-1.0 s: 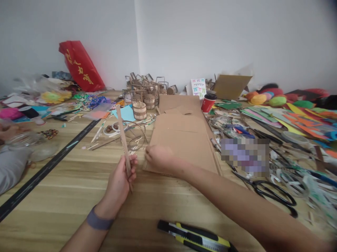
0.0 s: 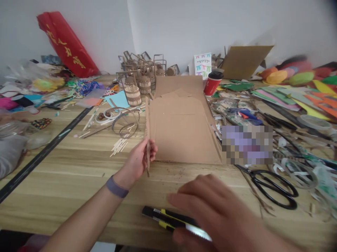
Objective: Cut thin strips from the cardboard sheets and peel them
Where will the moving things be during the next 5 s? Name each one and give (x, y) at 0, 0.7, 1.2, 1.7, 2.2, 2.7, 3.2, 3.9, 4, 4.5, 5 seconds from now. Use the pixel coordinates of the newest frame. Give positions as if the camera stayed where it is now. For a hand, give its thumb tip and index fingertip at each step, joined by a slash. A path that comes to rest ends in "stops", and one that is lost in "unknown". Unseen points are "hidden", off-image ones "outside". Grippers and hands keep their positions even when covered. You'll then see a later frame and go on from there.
long narrow cardboard strip: (148, 136) (144, 135) (149, 136) (165, 134) (163, 130) (150, 134) (141, 152) (147, 157) (152, 153) (182, 143) (178, 141)
yellow and black utility knife: (176, 222) (185, 150) (193, 156) stops
large black scissors: (266, 182) (266, 182) (266, 182) (266, 182) (266, 182) (262, 183) (242, 212) (219, 214) (223, 216) (240, 229) (233, 226)
left hand: (149, 136)/(153, 144) (147, 133)/(152, 140) (165, 148)/(161, 151) (174, 159)/(169, 164) (174, 165)/(169, 164) (176, 168)/(171, 168) (184, 166)/(176, 170) (202, 176)/(197, 182) (209, 178)/(202, 182) (221, 189)/(208, 181) (210, 188)/(204, 174)
right hand: outside/(167, 213) (180, 155)/(183, 148) (162, 171)/(162, 181) (167, 172)/(169, 192) (172, 176)/(172, 189) (269, 187)/(260, 176) (244, 211)/(214, 184) (217, 204)/(192, 195) (219, 206)/(196, 197) (229, 222)/(211, 215) (220, 227)/(208, 216)

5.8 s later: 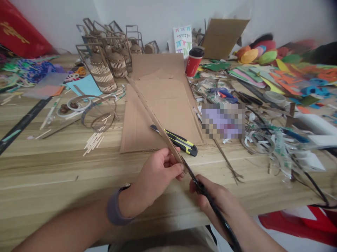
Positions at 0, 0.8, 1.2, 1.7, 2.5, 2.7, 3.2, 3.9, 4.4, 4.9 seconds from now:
long narrow cardboard strip: (157, 125) (167, 135) (161, 130) (156, 134) (152, 137) (153, 138) (154, 140) (158, 141) (160, 144) (161, 147)
large black scissors: (204, 193) (207, 190) (207, 189) (199, 186) (196, 186) (197, 186) stops
left hand: (187, 166)/(184, 154) (188, 157)/(183, 161) (191, 163)/(186, 162) (184, 162)/(182, 163) (179, 160)/(178, 163) (180, 161)/(178, 165) (184, 165)/(182, 170) (185, 167)/(184, 169) (180, 162)/(179, 165) (182, 163)/(180, 167)
right hand: (193, 196)/(193, 198) (192, 193)/(200, 192) (188, 201)/(193, 184) (183, 201)/(189, 187) (182, 200)/(192, 186) (181, 205)/(191, 188) (183, 205)/(193, 191) (181, 198)/(194, 188) (183, 206)/(195, 191) (180, 201)/(194, 189)

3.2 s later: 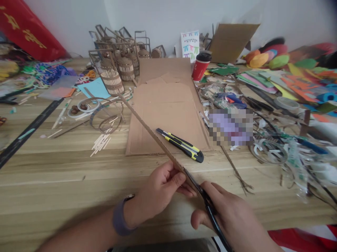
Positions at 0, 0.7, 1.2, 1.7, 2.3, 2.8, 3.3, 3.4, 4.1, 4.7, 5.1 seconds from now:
long narrow cardboard strip: (161, 144) (164, 146) (167, 149) (167, 153) (169, 155) (171, 157) (172, 157) (173, 158) (174, 162) (178, 165) (177, 164)
large black scissors: (206, 200) (205, 197) (207, 199) (205, 198) (206, 199) (205, 196) (204, 196) (204, 196) (204, 196) (203, 193) (202, 193)
left hand: (191, 173)/(188, 176) (192, 174)/(190, 176) (187, 170)/(185, 171) (189, 171)/(186, 173) (190, 172)/(187, 175) (195, 179)/(194, 179) (192, 176)/(191, 176) (186, 168)/(184, 169) (183, 163)/(181, 165) (189, 173)/(187, 175) (187, 171)/(186, 172)
right hand: (188, 213)/(198, 199) (186, 206)/(200, 196) (188, 214)/(201, 200) (186, 209)/(201, 197) (187, 215)/(201, 200) (186, 207)/(202, 199) (186, 208)/(199, 198) (187, 211)/(198, 199) (185, 210)/(195, 196) (184, 207)/(196, 195) (188, 203)/(196, 197)

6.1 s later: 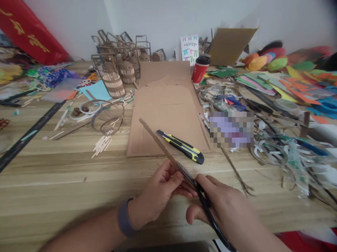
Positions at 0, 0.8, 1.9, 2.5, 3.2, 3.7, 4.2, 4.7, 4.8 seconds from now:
long narrow cardboard strip: (180, 172) (184, 180) (184, 179) (188, 187) (187, 189) (188, 191) stops
large black scissors: (202, 194) (200, 193) (201, 195) (199, 191) (197, 193) stops
left hand: (187, 171)/(186, 173) (185, 170)/(184, 172) (184, 170)/(185, 175) (184, 171)/(188, 172) (184, 170)/(187, 171) (186, 175)/(191, 171) (186, 175)/(191, 173) (180, 161)/(178, 165) (180, 162)/(179, 164)
right hand: (182, 208)/(197, 196) (183, 205)/(195, 194) (182, 198)/(196, 202) (179, 196)/(194, 191) (178, 191)/(193, 194) (184, 196)/(191, 192) (187, 196)/(191, 192) (180, 198)/(188, 192) (179, 197)/(188, 191)

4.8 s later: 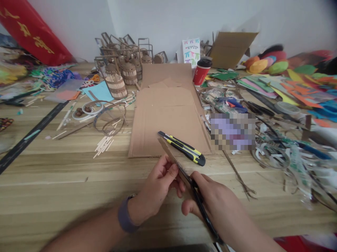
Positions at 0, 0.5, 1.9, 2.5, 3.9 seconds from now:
long narrow cardboard strip: (192, 194) (191, 195) (205, 210) (207, 216) (209, 190)
large black scissors: (197, 194) (196, 195) (196, 187) (199, 194) (273, 177)
left hand: (182, 163)/(181, 166) (182, 165)/(180, 167) (184, 169)/(189, 170) (181, 159)/(176, 163) (137, 132)/(139, 136)
right hand: (181, 198)/(190, 193) (181, 195)/(190, 198) (180, 188)/(193, 187) (179, 194)/(193, 192) (178, 182)/(176, 156)

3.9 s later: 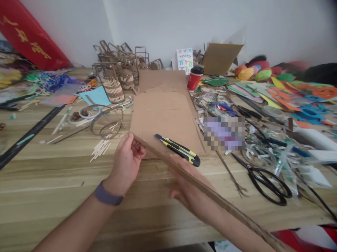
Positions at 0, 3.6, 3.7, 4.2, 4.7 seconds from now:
long narrow cardboard strip: (203, 188) (186, 168) (182, 164) (177, 126) (154, 130)
left hand: (134, 135)/(136, 138) (146, 140)/(144, 144) (141, 134)/(139, 138) (174, 165)/(178, 169) (167, 156)/(167, 162)
right hand: (175, 183)/(172, 157) (222, 188)/(217, 175) (204, 184)/(202, 181) (175, 130)/(172, 140) (168, 160)/(167, 160)

